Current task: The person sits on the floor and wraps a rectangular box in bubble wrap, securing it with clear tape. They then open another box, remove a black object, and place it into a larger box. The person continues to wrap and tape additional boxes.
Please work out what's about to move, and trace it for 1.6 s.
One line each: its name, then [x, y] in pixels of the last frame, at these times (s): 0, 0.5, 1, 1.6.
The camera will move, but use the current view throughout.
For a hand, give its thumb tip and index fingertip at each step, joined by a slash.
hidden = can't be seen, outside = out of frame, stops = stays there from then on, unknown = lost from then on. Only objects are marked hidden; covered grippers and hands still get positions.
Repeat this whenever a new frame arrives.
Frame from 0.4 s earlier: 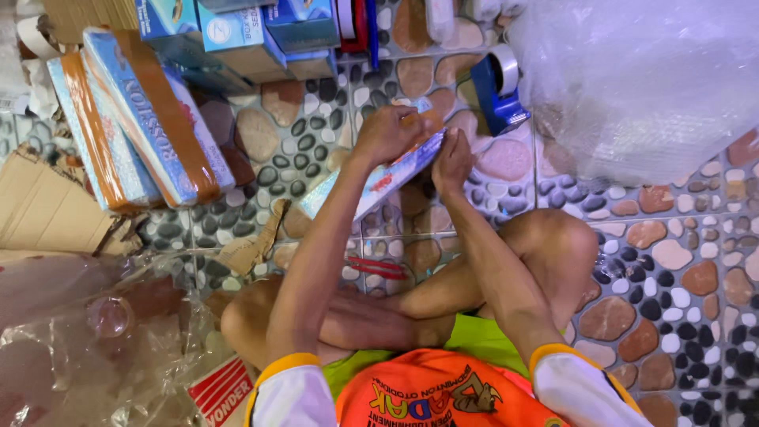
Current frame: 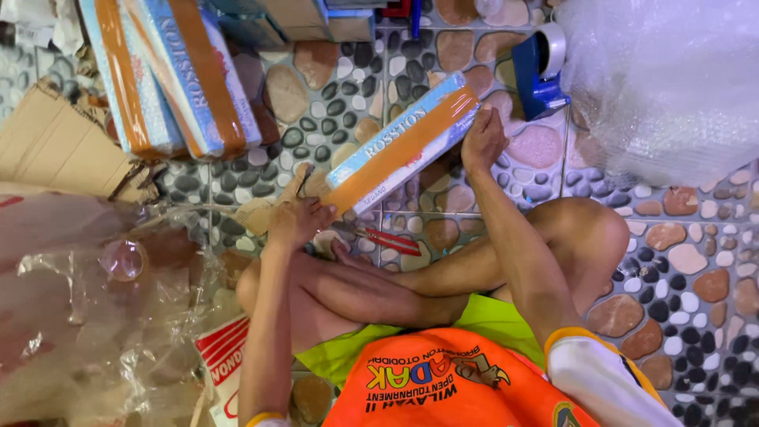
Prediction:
light blue Rosston box with brown tape: [397, 146] [410, 134] [410, 134] [426, 128]
brown tape roll: [308, 193] [314, 197] [329, 192] [297, 229]
red utility knife: [393, 242] [362, 238] [340, 226] [385, 250]
left hand: [331, 207]/[324, 205] [355, 186]/[316, 187] [341, 193]/[343, 182] [385, 194]/[358, 136]
right hand: [489, 103]/[480, 115] [381, 244]/[380, 224] [367, 235]/[349, 206] [397, 228]/[402, 210]

